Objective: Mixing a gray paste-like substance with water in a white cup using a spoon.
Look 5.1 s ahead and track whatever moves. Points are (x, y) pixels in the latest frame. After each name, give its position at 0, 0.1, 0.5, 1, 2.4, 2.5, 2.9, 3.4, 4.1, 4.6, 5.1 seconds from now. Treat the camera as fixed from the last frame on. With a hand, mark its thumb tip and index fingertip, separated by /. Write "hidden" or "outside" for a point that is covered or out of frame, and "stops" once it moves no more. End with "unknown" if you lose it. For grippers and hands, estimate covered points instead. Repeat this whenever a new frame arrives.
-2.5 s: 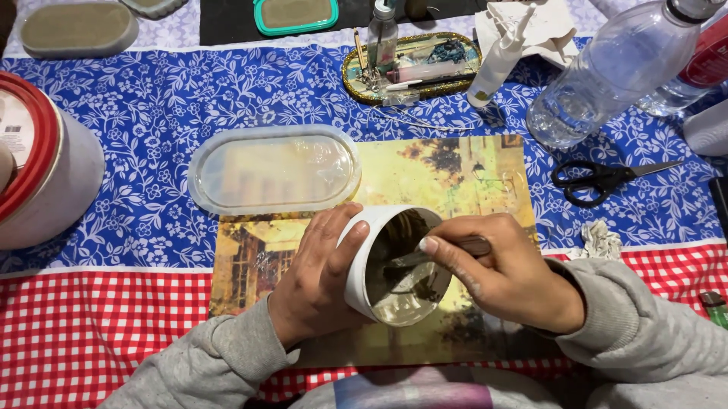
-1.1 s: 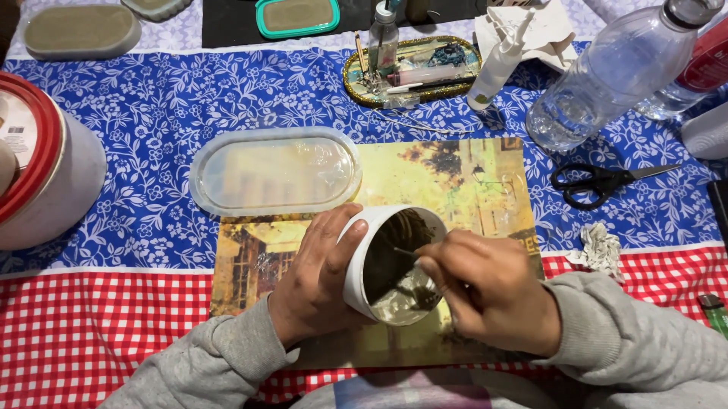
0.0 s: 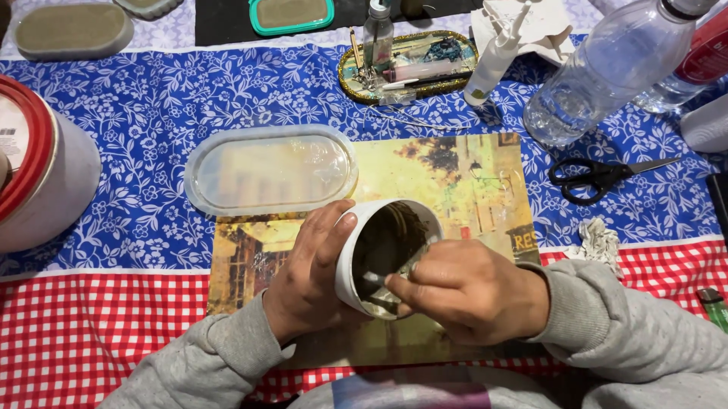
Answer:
metal spoon: (387, 282) (388, 294) (400, 251) (413, 268) (404, 253) (412, 250) (404, 275) (413, 281) (396, 285) (399, 268) (416, 249)
left hand: (386, 312)/(350, 221) (386, 310)/(350, 221) (395, 301)/(358, 228) (393, 301)/(359, 227) (389, 311)/(354, 223) (387, 310)/(353, 223) (393, 308)/(356, 227) (392, 309)/(356, 225) (396, 307)/(358, 227) (396, 303)/(360, 231) (396, 300)/(360, 229)
right hand: (420, 306)/(390, 282) (422, 320)/(398, 295) (423, 280)/(410, 252) (425, 261)/(433, 264) (423, 277)/(411, 254) (426, 269)/(433, 257) (414, 281)/(412, 274) (428, 305)/(430, 290) (415, 305)/(409, 289) (415, 286)/(412, 272) (430, 266)/(433, 258)

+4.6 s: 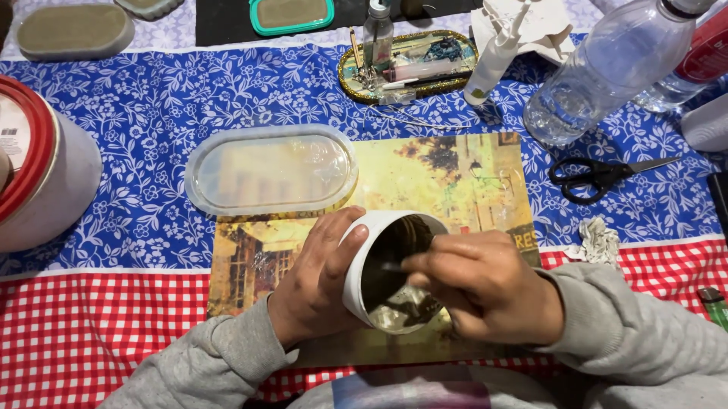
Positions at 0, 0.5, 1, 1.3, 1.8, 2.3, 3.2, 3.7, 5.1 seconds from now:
metal spoon: (399, 268) (417, 249) (419, 275) (423, 270) (400, 269) (402, 293) (414, 265) (418, 275) (402, 271)
right hand: (415, 286)/(412, 272) (430, 266)/(433, 258) (427, 303)/(436, 294) (429, 284)/(446, 282) (416, 285)/(415, 272) (428, 315)/(421, 298) (440, 302)/(431, 271) (430, 284)/(437, 277) (437, 295)/(405, 274)

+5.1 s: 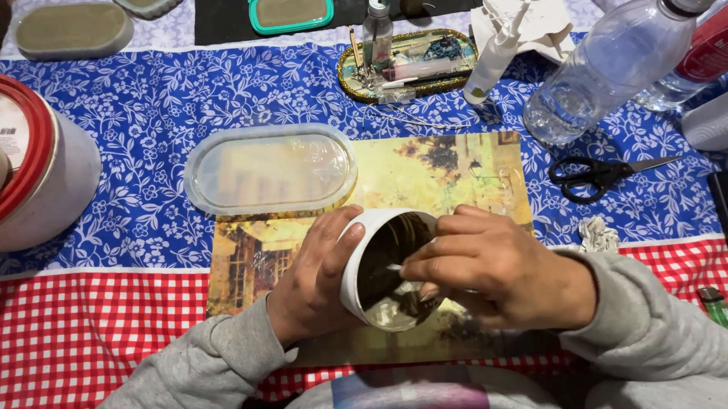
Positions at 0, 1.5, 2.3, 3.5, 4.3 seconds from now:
white plastic cup: (390, 268) (379, 260) (384, 262) (382, 257) (381, 251)
metal spoon: (402, 269) (411, 237) (420, 269) (405, 270) (385, 284)
left hand: (393, 298)/(357, 229) (381, 282)/(348, 238) (380, 277)/(346, 236) (387, 280)/(343, 225) (382, 291)/(337, 216)
right hand: (437, 294)/(404, 272) (436, 266)/(427, 238) (436, 260)/(429, 262) (414, 271)/(422, 271) (416, 309)/(398, 290)

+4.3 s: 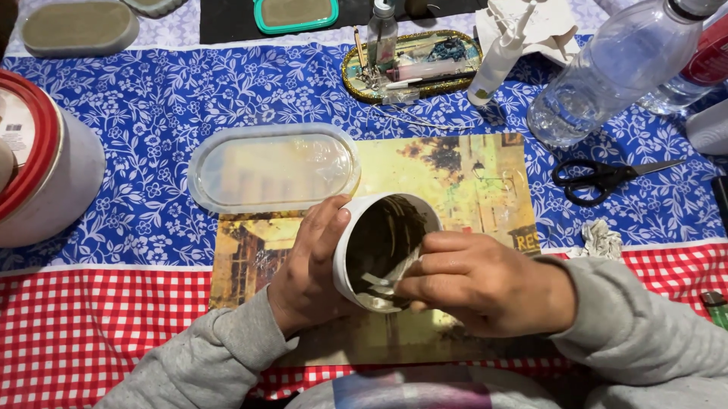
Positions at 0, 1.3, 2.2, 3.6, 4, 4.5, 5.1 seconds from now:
white plastic cup: (386, 252) (391, 258) (392, 265) (393, 276) (393, 265) (380, 254) (385, 267)
metal spoon: (390, 285) (417, 250) (392, 283) (406, 282) (429, 261) hidden hidden
left hand: (386, 293)/(342, 217) (390, 289)/(351, 219) (389, 289)/(355, 229) (390, 297)/(360, 235) (389, 278)/(357, 243) (374, 256)/(334, 242) (389, 282)/(357, 238)
right hand: (421, 311)/(403, 292) (445, 272)/(428, 251) (417, 302)/(404, 286) (463, 285)/(430, 277) (458, 286)/(455, 266) (392, 277)/(409, 260) (420, 274)/(427, 264)

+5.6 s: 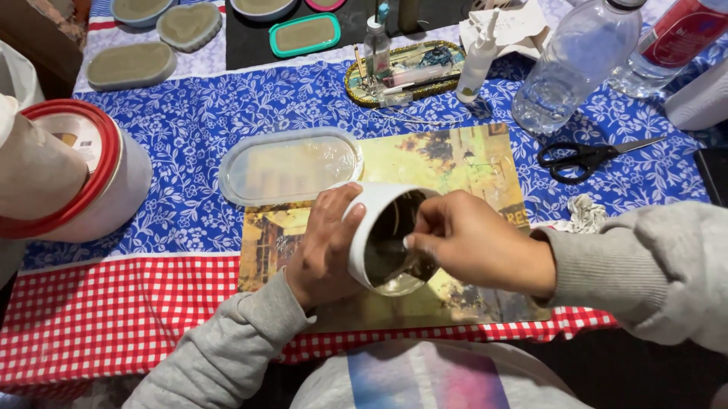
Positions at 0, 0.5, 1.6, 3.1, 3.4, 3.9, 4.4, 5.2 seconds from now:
white plastic cup: (392, 236) (404, 247) (396, 245) (408, 251) stops
metal spoon: (403, 245) (406, 258) (420, 255) (417, 259) (424, 240) (424, 254) (425, 265) (428, 254)
left hand: (390, 261)/(361, 212) (403, 289)/(372, 210) (386, 297)/(366, 206) (391, 307)/(382, 212) (393, 313)/(386, 216) (395, 314)/(388, 217) (394, 311)/(387, 212) (393, 311)/(392, 211)
right hand: (411, 244)/(426, 248) (426, 285)/(426, 272) (437, 264)/(437, 252) (441, 278)/(435, 264) (434, 256)/(441, 243) (435, 271)/(442, 260) (449, 278)/(449, 267) (447, 274)/(445, 260)

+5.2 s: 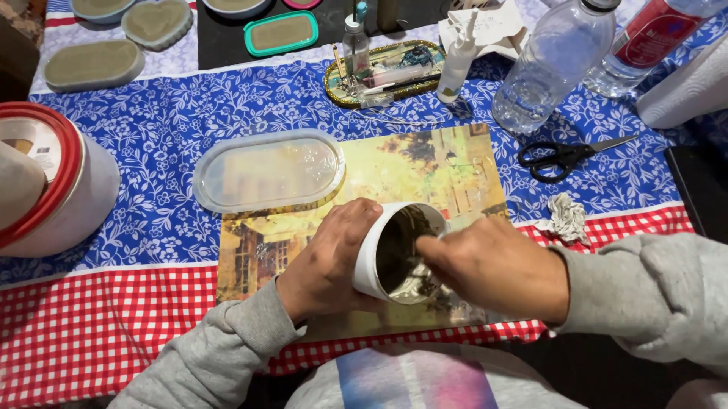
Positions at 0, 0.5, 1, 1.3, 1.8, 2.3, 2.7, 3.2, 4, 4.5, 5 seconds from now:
white plastic cup: (399, 252) (401, 251) (405, 251) (405, 253) (408, 250) (409, 250) (413, 252) (415, 252) (407, 252) (405, 256) (401, 256)
metal spoon: (415, 252) (409, 266) (435, 230) (434, 237) (443, 231) (440, 233) (436, 274) (436, 251) (422, 244) (417, 254) (419, 243)
left hand: (382, 310)/(378, 210) (385, 310)/(382, 210) (387, 314)/(385, 211) (390, 310)/(386, 209) (389, 308)/(387, 207) (389, 308)/(392, 210) (392, 307)/(399, 210) (390, 304)/(404, 210) (389, 299)/(399, 209) (390, 313)/(396, 212) (379, 314)/(380, 209)
right hand: (434, 271)/(433, 257) (424, 276)/(434, 266) (437, 234)/(449, 222) (443, 241)/(452, 232) (458, 241)/(471, 235) (467, 250)/(465, 239) (459, 298)/(448, 284) (458, 272)/(449, 262) (443, 262)/(438, 251) (437, 268)/(429, 257) (450, 270)/(433, 251)

